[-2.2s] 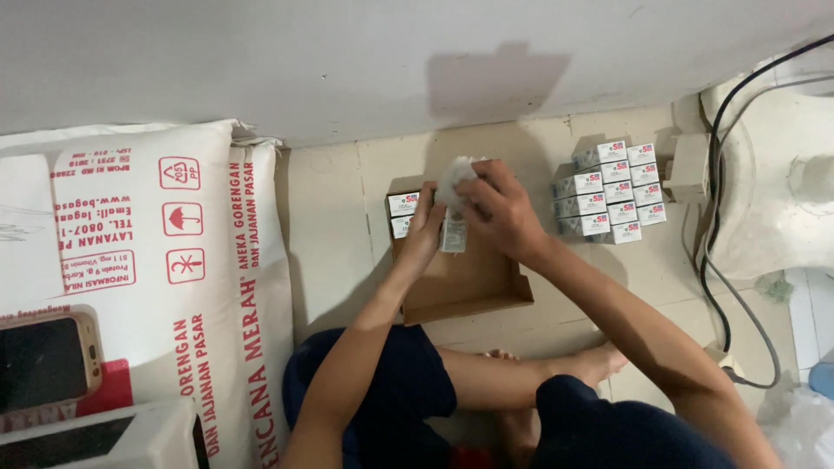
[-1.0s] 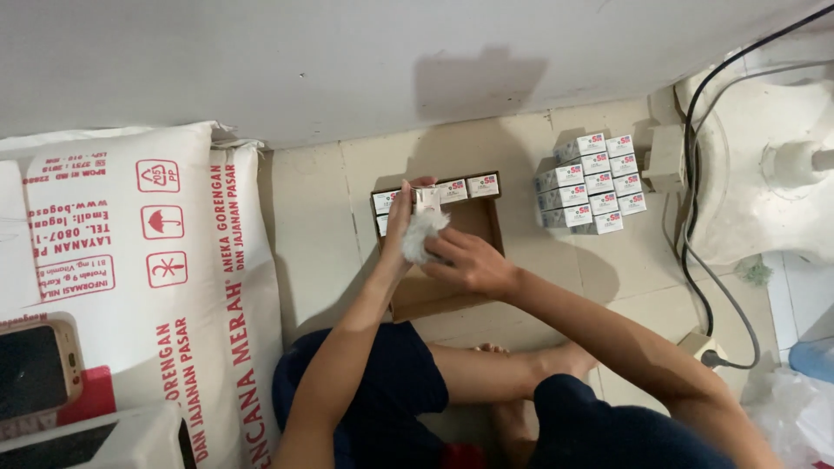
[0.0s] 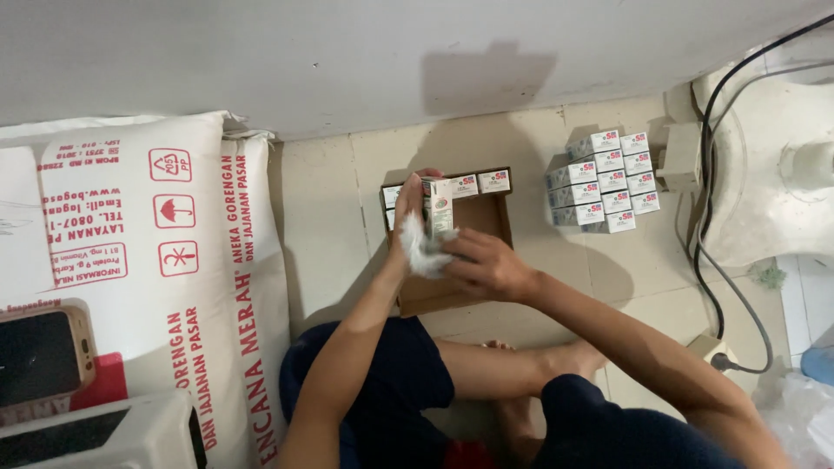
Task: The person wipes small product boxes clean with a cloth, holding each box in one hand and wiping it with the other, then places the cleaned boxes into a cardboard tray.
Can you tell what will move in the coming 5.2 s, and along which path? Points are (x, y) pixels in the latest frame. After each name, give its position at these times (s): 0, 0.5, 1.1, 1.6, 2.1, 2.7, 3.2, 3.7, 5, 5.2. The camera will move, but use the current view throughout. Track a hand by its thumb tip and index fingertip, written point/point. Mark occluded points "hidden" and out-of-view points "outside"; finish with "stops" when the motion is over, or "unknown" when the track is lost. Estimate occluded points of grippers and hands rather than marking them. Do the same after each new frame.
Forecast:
crumpled white cloth: (422, 248) (479, 217) (499, 179) (460, 189) (453, 228) (465, 186) (471, 199) (467, 206) (473, 250) (492, 182)
small white and green carton: (439, 210) (452, 222) (443, 202) (460, 221) (447, 214) (454, 218) (457, 218) (457, 223) (429, 200) (448, 201)
left hand: (415, 174)/(440, 174) (430, 184)/(461, 187) (417, 176)/(436, 170) (442, 195)/(451, 181) (429, 184)/(449, 183) (442, 180)/(441, 175) (444, 189)/(467, 188) (447, 191)/(465, 184) (426, 180)/(423, 173) (412, 173)/(437, 169)
right hand: (448, 263)/(448, 269) (485, 221)/(478, 215) (504, 182)/(502, 161) (471, 197)/(476, 195) (452, 224)/(460, 230) (468, 192)/(472, 177) (457, 192)/(469, 190) (458, 196)/(468, 211) (478, 253)/(473, 244) (504, 173)/(503, 179)

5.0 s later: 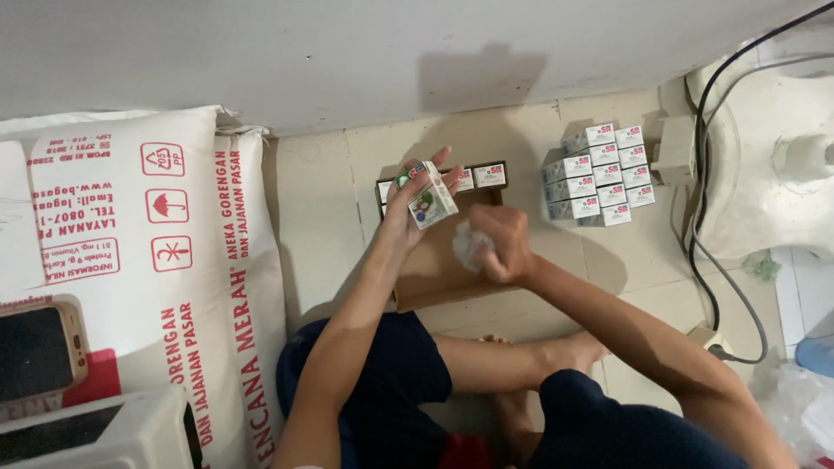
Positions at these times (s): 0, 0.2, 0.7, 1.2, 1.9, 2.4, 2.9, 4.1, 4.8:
crumpled white cloth: (470, 245) (490, 175) (455, 205) (428, 222) (420, 190) (400, 211) (428, 225) (437, 201) (453, 172)
small white and green carton: (426, 194) (445, 195) (456, 220) (439, 198) (428, 206) (422, 201) (432, 192) (432, 203) (449, 207)
left hand: (423, 173)/(420, 166) (409, 166)/(434, 162) (435, 189)/(456, 194) (413, 173)/(446, 170) (399, 174)/(423, 163) (398, 171)/(439, 162) (400, 170)/(434, 173) (407, 165)/(424, 166) (433, 163)/(436, 180)
right hand: (475, 248)/(470, 238) (502, 166)/(501, 172) (443, 204)/(459, 204) (420, 227)/(432, 232) (411, 183)/(424, 180) (396, 198)/(403, 205) (413, 214)/(428, 213) (427, 185)/(440, 197) (444, 159)/(457, 171)

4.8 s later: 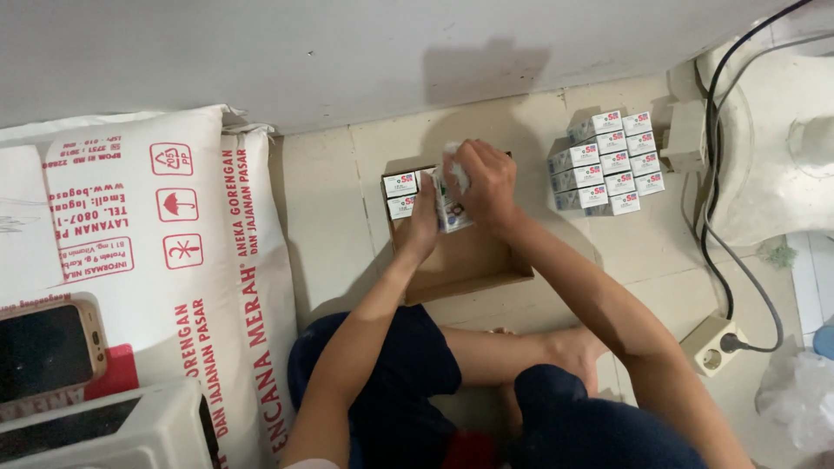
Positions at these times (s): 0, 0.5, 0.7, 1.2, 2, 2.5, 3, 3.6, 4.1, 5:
crumpled white cloth: (455, 167) (447, 182) (465, 190) (451, 193) (457, 201) (459, 175) (439, 210) (438, 215) (444, 194) (458, 183)
small white and green carton: (452, 203) (445, 204) (444, 193) (433, 195) (422, 188) (451, 200) (435, 208) (439, 208) (441, 207) (449, 203)
left hand: (434, 158)/(439, 177) (418, 167)/(429, 166) (414, 163)/(425, 158) (395, 160)/(433, 162) (374, 170)/(435, 162) (463, 207)/(457, 178) (454, 204)/(451, 182) (456, 210)/(451, 181) (448, 214)/(450, 188) (461, 212)/(455, 181)
right hand: (445, 154)/(459, 166) (436, 172)/(448, 180) (455, 176)/(466, 184) (439, 176)/(454, 192) (456, 186)/(462, 198) (453, 162)/(466, 167) (429, 198)/(441, 200) (428, 204)/(433, 201) (439, 191)/(446, 185) (448, 169)/(458, 171)

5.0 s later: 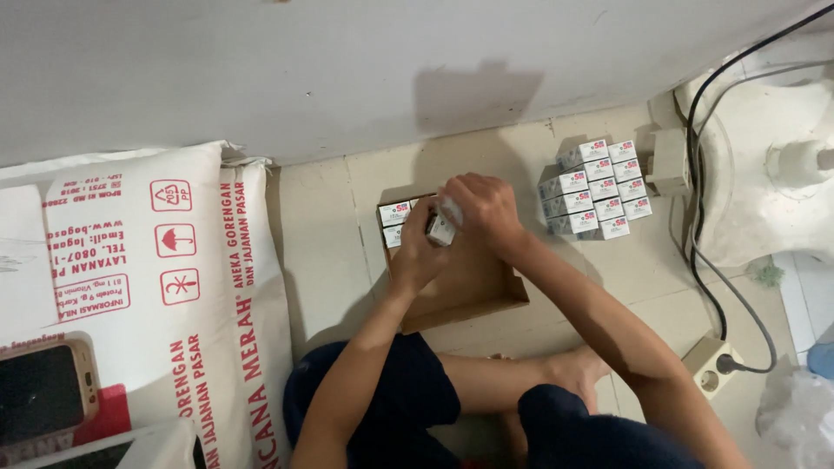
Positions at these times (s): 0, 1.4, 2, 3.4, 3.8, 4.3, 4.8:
crumpled white cloth: (450, 207) (469, 217) (467, 203) (465, 228) (470, 216) (513, 188) (523, 233)
small white and green carton: (442, 227) (422, 200) (440, 200) (452, 206) (456, 205) (479, 227) (487, 236)
left hand: (454, 235)/(447, 205) (397, 185)/(406, 174) (443, 194)/(433, 192) (453, 205)/(442, 200) (459, 202)/(451, 198) (496, 234)/(472, 207) (493, 228)/(492, 223)
right hand: (439, 194)/(449, 196) (467, 199)/(470, 214) (469, 190)/(479, 208) (447, 253)/(455, 259) (462, 238)/(478, 244) (503, 175)/(517, 188) (516, 238)/(522, 232)

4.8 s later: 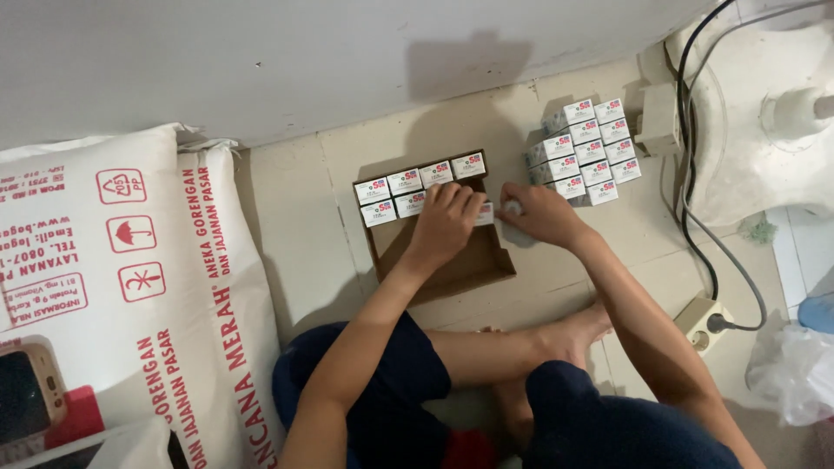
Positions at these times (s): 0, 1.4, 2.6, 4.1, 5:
crumpled white cloth: (512, 208) (555, 257) (608, 224) (428, 221) (447, 218)
small white and green carton: (602, 193) (602, 193) (609, 193) (462, 208) (443, 220)
left hand: (480, 205)/(479, 200) (444, 193)/(448, 194) (461, 204)/(459, 186) (441, 186)/(473, 196) (413, 182)/(446, 195)
right hand: (505, 214)/(511, 208) (516, 253)/(515, 257) (591, 203)/(626, 193) (429, 232)/(431, 233) (430, 205)/(443, 212)

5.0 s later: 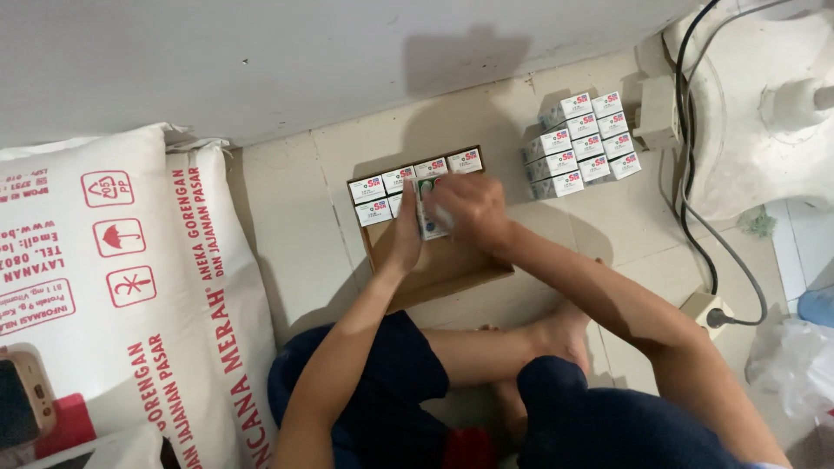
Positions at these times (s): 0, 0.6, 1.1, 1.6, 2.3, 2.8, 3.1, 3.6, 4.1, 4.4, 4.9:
crumpled white cloth: (442, 211) (443, 199) (450, 193) (434, 246) (445, 225) (412, 240) (413, 232) (422, 202) (442, 188) (429, 236) (438, 206)
small white and green carton: (433, 208) (444, 218) (441, 214) (440, 218) (441, 230) (434, 204) (426, 198) (432, 216) (435, 217) (437, 208) (434, 217)
left hand: (407, 175)/(442, 189) (416, 175)/(444, 186) (410, 180)/(453, 200) (424, 198)/(444, 205) (429, 190)/(447, 206) (402, 194)/(419, 199) (396, 188)/(408, 178) (400, 191)/(431, 198) (414, 184)/(440, 193) (409, 181)/(437, 187) (421, 172)/(443, 188)
right hand: (425, 198)/(438, 206) (424, 188)/(440, 193) (430, 181)/(445, 186) (424, 238)/(438, 242) (429, 224)/(443, 226) (421, 248)/(415, 238) (419, 238)/(414, 221) (427, 237)/(434, 211) (441, 205)/(432, 179) (440, 243)/(438, 229) (433, 207)/(441, 202)

